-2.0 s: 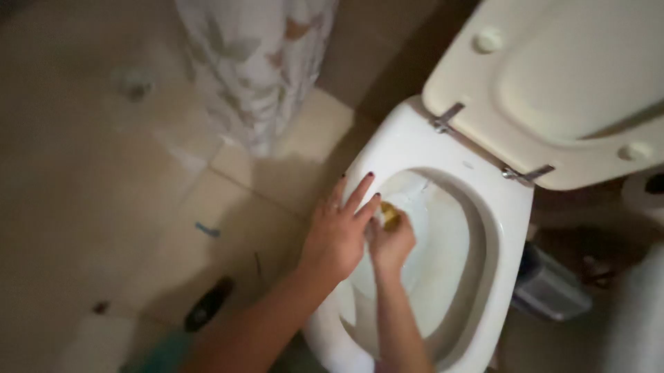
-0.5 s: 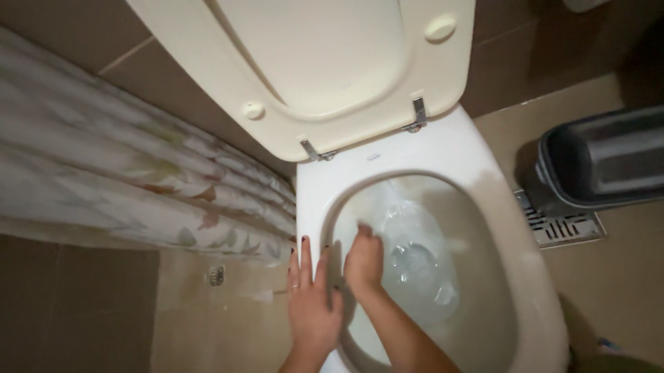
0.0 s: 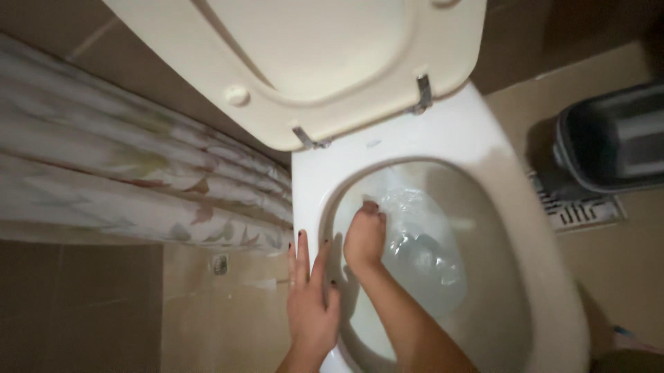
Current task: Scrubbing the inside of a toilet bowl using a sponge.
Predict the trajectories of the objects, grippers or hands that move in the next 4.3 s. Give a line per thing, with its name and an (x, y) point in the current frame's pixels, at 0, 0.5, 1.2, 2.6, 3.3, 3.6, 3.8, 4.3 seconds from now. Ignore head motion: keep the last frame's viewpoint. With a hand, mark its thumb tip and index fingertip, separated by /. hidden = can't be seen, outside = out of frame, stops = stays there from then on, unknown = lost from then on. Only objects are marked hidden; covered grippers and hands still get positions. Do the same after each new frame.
small yellow and white sponge: (369, 201) (369, 215) (367, 211) (365, 242) (366, 257) (366, 261) (380, 246) (430, 192)
left hand: (331, 289)/(326, 242) (334, 285)/(326, 243) (333, 286)/(327, 243) (331, 288)/(325, 246) (332, 287)/(324, 245) (334, 285)/(327, 244) (331, 283)/(327, 244) (374, 272)/(384, 243)
right hand: (364, 218)/(366, 207) (365, 228)/(363, 221) (363, 225)/(360, 227) (367, 267)/(368, 251) (370, 267)/(369, 260) (364, 285)/(367, 268) (389, 286)/(384, 281) (459, 209)/(436, 191)

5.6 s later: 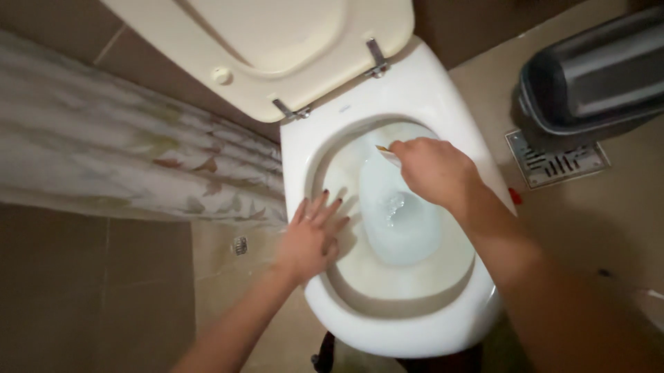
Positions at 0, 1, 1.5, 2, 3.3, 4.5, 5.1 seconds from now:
small yellow and white sponge: (387, 153) (346, 217) (347, 212) (351, 208) (353, 213) (346, 216) (351, 246)
left hand: (334, 243)/(345, 217) (318, 246)/(329, 243) (316, 247)/(327, 243) (317, 248)/(326, 248) (317, 252)/(327, 243) (317, 248)/(323, 246) (344, 242)/(349, 213)
right hand: (414, 164)/(396, 155) (345, 236)/(346, 227) (347, 227)/(348, 224) (345, 229)/(348, 217) (348, 228)/(351, 220) (345, 235)/(347, 231) (323, 263)/(335, 255)

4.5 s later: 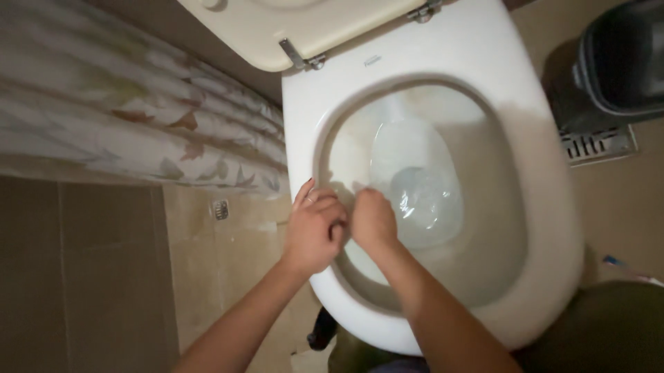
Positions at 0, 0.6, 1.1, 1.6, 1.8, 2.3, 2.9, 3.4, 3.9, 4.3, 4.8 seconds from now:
small yellow and white sponge: (360, 189) (363, 221) (365, 223) (354, 219) (362, 210) (362, 197) (364, 194) (358, 193) (360, 208) (358, 197) (363, 207)
left hand: (334, 226)/(341, 225) (362, 220)/(368, 186) (364, 204)/(376, 180) (327, 211)/(330, 215) (328, 210)/(330, 213) (325, 211)/(328, 215) stops
right hand: (359, 210)/(360, 205) (333, 238)/(345, 230) (335, 238)/(349, 223) (346, 238)/(358, 226) (355, 222)/(366, 211) (363, 212)/(366, 203) (364, 210)/(365, 205) (359, 210)/(360, 202) (345, 223)/(355, 210) (351, 209)/(361, 201) (344, 219)/(357, 207)

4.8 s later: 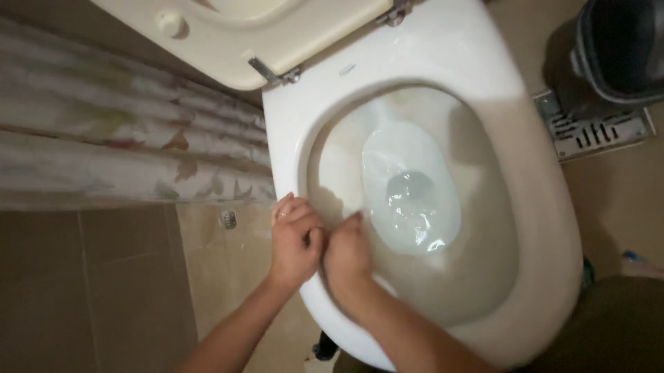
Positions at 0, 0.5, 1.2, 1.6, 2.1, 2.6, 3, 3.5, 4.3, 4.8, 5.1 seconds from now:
small yellow and white sponge: (361, 217) (357, 201) (357, 208) (362, 219) (358, 198) (360, 214) (357, 195) (362, 211) (365, 221) (359, 216) (358, 217)
right hand: (343, 230)/(355, 217) (353, 225)/(367, 202) (347, 228)/(357, 209) (346, 236)/(359, 211) (345, 219)/(355, 202) (351, 231)/(363, 206) (354, 218)/(364, 199) (355, 231)/(366, 207) (351, 237)/(362, 212) (354, 217)/(357, 216) (355, 239)/(358, 214)

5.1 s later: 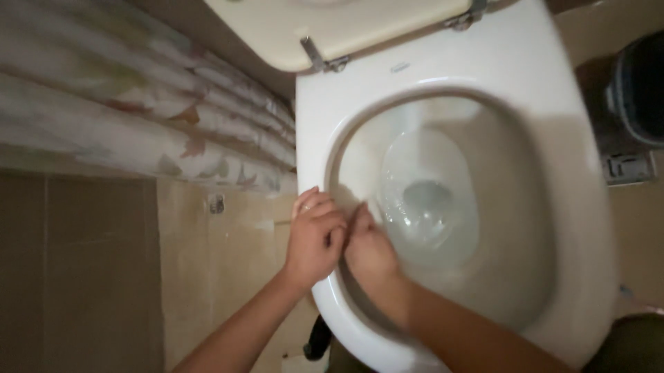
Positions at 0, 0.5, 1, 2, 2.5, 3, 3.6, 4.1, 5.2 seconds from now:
small yellow and white sponge: (371, 210) (408, 251) (436, 253) (454, 233) (455, 218) (365, 224) (360, 212) (364, 209) (369, 221)
left hand: (338, 226)/(342, 229) (336, 228)/(341, 233) (355, 218)/(366, 184) (364, 215)/(372, 185) (339, 220)/(346, 185) (324, 205)/(283, 175) stops
right hand: (364, 232)/(372, 208) (398, 267)/(397, 257) (461, 286)/(434, 253) (462, 262)/(447, 221) (446, 239)/(467, 229) (367, 249)/(365, 236) (359, 228)/(365, 219) (357, 233)/(365, 224) (368, 243)/(376, 233)

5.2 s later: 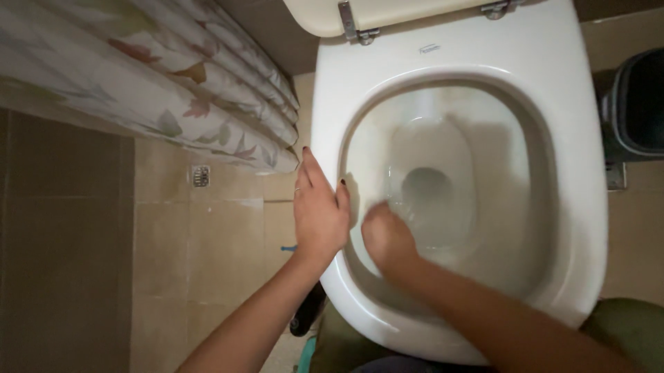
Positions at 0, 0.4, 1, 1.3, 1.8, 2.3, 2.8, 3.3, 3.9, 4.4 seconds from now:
small yellow and white sponge: (378, 205) (376, 197) (377, 205) (372, 201) (375, 180) (383, 227) (368, 207) (352, 186) (359, 141) (344, 174)
left hand: (340, 185)/(302, 149) (339, 187)/(300, 152) (340, 187)/(301, 151) (338, 185)/(300, 150) (336, 183)/(299, 148) (336, 183)/(297, 148) (333, 180)/(294, 149) (332, 185)/(289, 153) (331, 187)/(291, 152) (330, 181)/(290, 148)
right hand: (375, 227)/(383, 217) (377, 210)/(382, 204) (376, 213)/(378, 217) (370, 215)/(372, 211) (369, 202)/(372, 207) (380, 242)/(383, 239) (385, 197)/(387, 171) (350, 190)/(351, 185) (361, 138)/(359, 136) (350, 163)/(349, 159)

